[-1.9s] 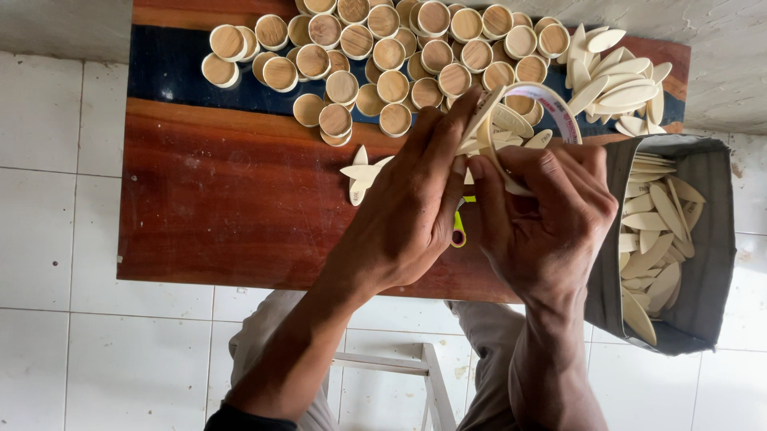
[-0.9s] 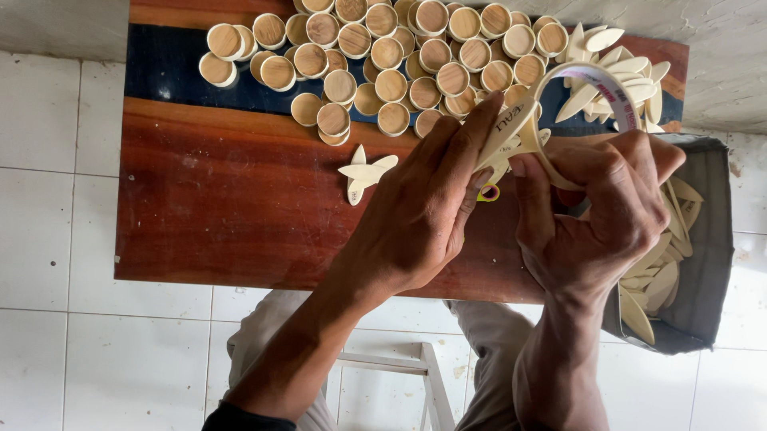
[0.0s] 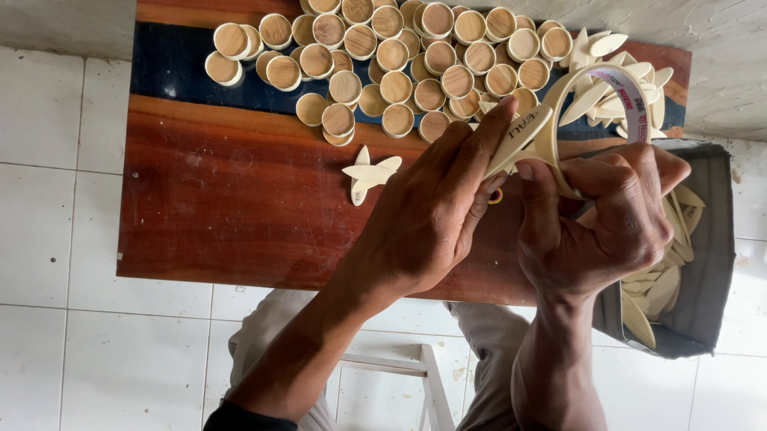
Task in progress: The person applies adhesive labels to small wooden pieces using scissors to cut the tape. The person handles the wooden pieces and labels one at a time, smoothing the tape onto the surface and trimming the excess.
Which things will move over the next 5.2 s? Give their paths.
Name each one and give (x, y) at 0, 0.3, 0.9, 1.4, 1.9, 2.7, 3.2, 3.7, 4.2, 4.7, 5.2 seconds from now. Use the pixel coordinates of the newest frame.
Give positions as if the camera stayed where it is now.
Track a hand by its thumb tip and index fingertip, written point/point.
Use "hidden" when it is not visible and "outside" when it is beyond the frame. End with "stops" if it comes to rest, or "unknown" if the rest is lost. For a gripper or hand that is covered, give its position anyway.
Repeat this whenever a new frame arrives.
roll of cream adhesive tape: (596, 131) (597, 133) (598, 136) (599, 142) (599, 146) (598, 152) (587, 150) (569, 150) (584, 131) (588, 134) (597, 138)
surfboard-shaped wooden piece with lettering: (515, 141) (518, 143) (519, 144) (520, 146) (519, 149) (520, 153) (518, 152) (504, 147) (499, 147) (504, 153) (506, 162)
left hand: (495, 177)/(507, 103) (494, 177)/(511, 103) (494, 181)/(511, 106) (500, 178)/(513, 114) (506, 182)/(514, 117) (497, 180)/(515, 121) (469, 184)/(522, 119) (482, 173)/(502, 130) (492, 161)/(497, 127) (501, 164)/(503, 134) (505, 179)/(505, 141)
right hand: (529, 146)/(559, 195) (532, 147)/(560, 198) (530, 152)/(560, 196) (527, 161)/(558, 204) (531, 163)/(558, 208) (529, 164)/(562, 218) (512, 163)/(540, 201) (523, 168)/(535, 201) (518, 147)/(539, 189) (528, 154)/(550, 190) (534, 165)/(559, 209)

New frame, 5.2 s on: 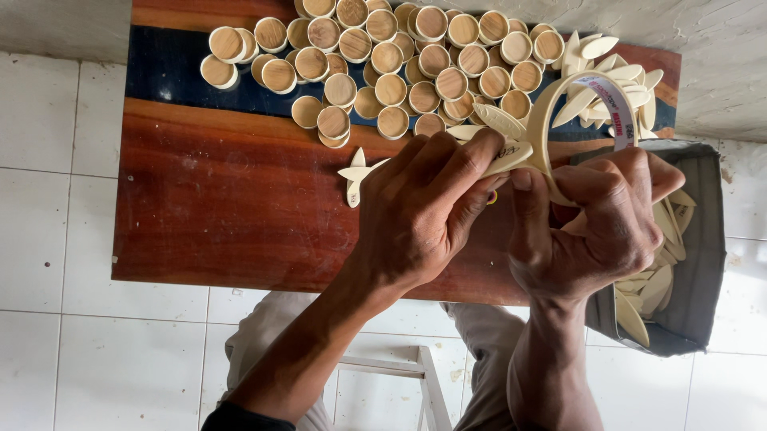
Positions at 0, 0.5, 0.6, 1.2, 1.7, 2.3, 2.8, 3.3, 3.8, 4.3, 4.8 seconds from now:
roll of cream adhesive tape: (585, 138) (586, 139) (586, 140) (579, 142) (564, 147) (556, 153) (551, 156) (531, 161) (561, 141) (556, 134) (564, 132)
surfboard-shaped wooden piece with lettering: (496, 162) (500, 164) (500, 164) (499, 168) (493, 165) (494, 173) (490, 184) (466, 184) (491, 160) (477, 151) (488, 156)
left hand: (495, 177)/(496, 141) (497, 182)/(499, 147) (497, 180)/(501, 147) (493, 174)/(509, 152) (486, 180)/(497, 157) (492, 181)/(488, 167) (492, 194)/(484, 172) (474, 195)/(464, 171) (487, 162)/(490, 142) (465, 160)/(484, 122) (485, 164)/(501, 147)
right hand: (524, 164)/(549, 208) (528, 168)/(549, 206) (528, 167)/(550, 208) (519, 167)/(545, 199) (506, 164)/(527, 190) (514, 177)/(522, 211) (524, 195)/(512, 210) (496, 199)/(485, 224) (511, 167)/(511, 196) (496, 158)/(499, 179) (505, 159)/(509, 186)

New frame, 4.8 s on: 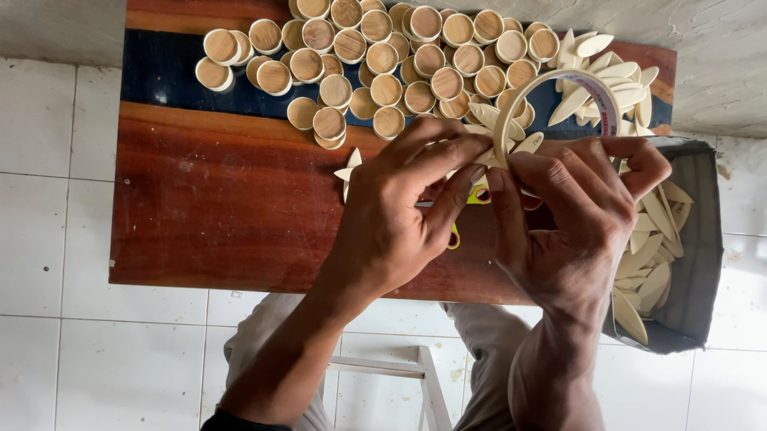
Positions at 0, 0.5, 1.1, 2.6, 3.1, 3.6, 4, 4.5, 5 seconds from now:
roll of cream adhesive tape: (557, 132) (555, 143) (536, 150) (541, 163) (538, 167) (541, 172) (543, 175) (557, 163) (561, 159)
surfboard-shaped wooden piece with lettering: (482, 157) (483, 152) (481, 150) (490, 148) (483, 140) (490, 143) (494, 141) (482, 152) (506, 144)
left hand: (479, 165)/(495, 147) (474, 160)/(483, 135) (471, 159)/(480, 130) (473, 168)/(492, 142) (464, 169)/(473, 145) (462, 179)/(475, 148) (463, 182)/(482, 149) (476, 164)/(492, 145) (476, 172)/(483, 148)
right hand: (498, 159)/(503, 186) (491, 153)/(514, 200) (491, 163)/(524, 235) (497, 170)/(526, 247) (490, 171)/(504, 241) (487, 177)/(514, 250) (487, 178)/(521, 253) (488, 157)/(501, 215) (487, 159)/(508, 216)

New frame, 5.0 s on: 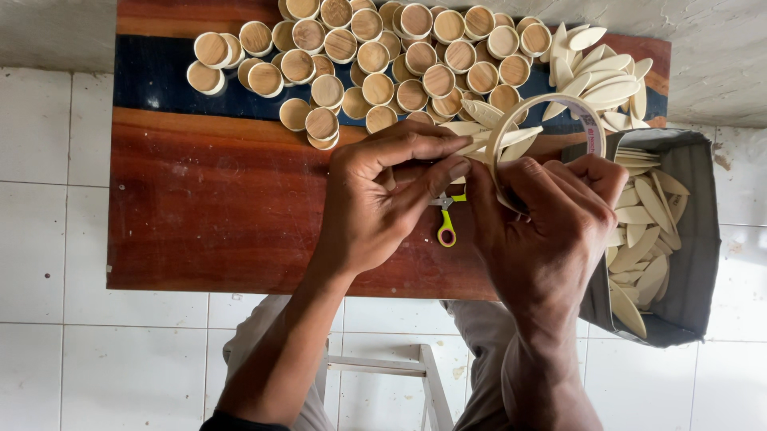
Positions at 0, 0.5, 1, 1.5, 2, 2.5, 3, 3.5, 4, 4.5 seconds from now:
roll of cream adhesive tape: (546, 154) (565, 146) (581, 151) (593, 152) (590, 150) (593, 146) (588, 151) (583, 153) (585, 156) (582, 160)
surfboard-shaped wooden piece with lettering: (491, 141) (498, 115) (512, 119) (527, 127) (526, 129) (525, 127) (531, 131) (531, 135) (537, 137) (529, 135)
left hand: (462, 170)/(469, 145) (466, 162)/(466, 136) (471, 173)/(468, 147) (478, 192)/(478, 165) (475, 193)/(476, 168) (473, 195)/(475, 171) (479, 198)/(480, 177) (477, 204)/(479, 180) (470, 209)/(480, 181) (470, 193)/(483, 174)
right hand: (474, 156)/(496, 213) (492, 151)/(501, 188) (499, 159)/(529, 213) (507, 173)/(543, 221) (508, 175)/(545, 225) (523, 164)/(547, 213) (525, 170)/(548, 214) (524, 172)/(548, 216) (523, 178)/(546, 218) (510, 161)/(538, 214)

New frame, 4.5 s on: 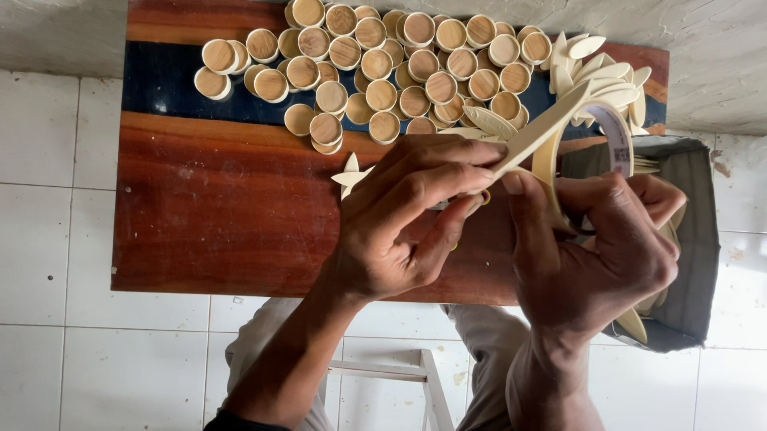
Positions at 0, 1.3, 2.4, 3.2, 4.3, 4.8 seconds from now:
roll of cream adhesive tape: (582, 164) (541, 149) (573, 145) (574, 152) (568, 161) (570, 162)
surfboard-shaped wooden piece with lettering: (531, 139) (483, 126) (512, 142) (521, 146) (516, 153) (512, 150)
left hand: (473, 195)/(486, 177) (465, 172)/(458, 149) (476, 190)/(467, 187) (476, 196)/(469, 193) (472, 194)/(468, 195) (488, 188)/(493, 160)
right hand: (512, 165)/(539, 217) (498, 168)/(505, 198) (510, 165)/(539, 208) (519, 170)/(545, 214) (514, 175)/(546, 228) (513, 164)/(542, 222)

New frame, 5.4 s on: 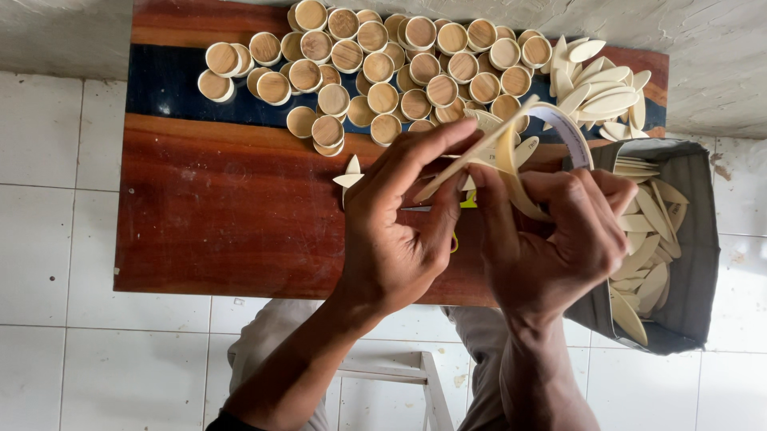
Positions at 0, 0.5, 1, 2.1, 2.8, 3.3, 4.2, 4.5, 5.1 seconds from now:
roll of cream adhesive tape: (548, 160) (536, 146) (570, 141) (567, 148) (531, 157) (543, 134) (566, 142) stops
surfboard-shaped wooden piece with lettering: (477, 150) (479, 132) (499, 141) (504, 149) (484, 153) (478, 147) (488, 163) stops
left hand: (457, 171)/(468, 125) (454, 169)/(473, 117) (470, 179)/(486, 128) (477, 181)/(490, 137) (445, 190)/(473, 156) (457, 171)/(467, 147) (475, 177)/(472, 167) stops
right hand: (478, 160)/(511, 203) (480, 161)/(493, 187) (501, 161)/(528, 189) (502, 158)/(531, 205) (474, 168)/(503, 190) (493, 154)/(511, 180) (515, 158)/(537, 187) stops

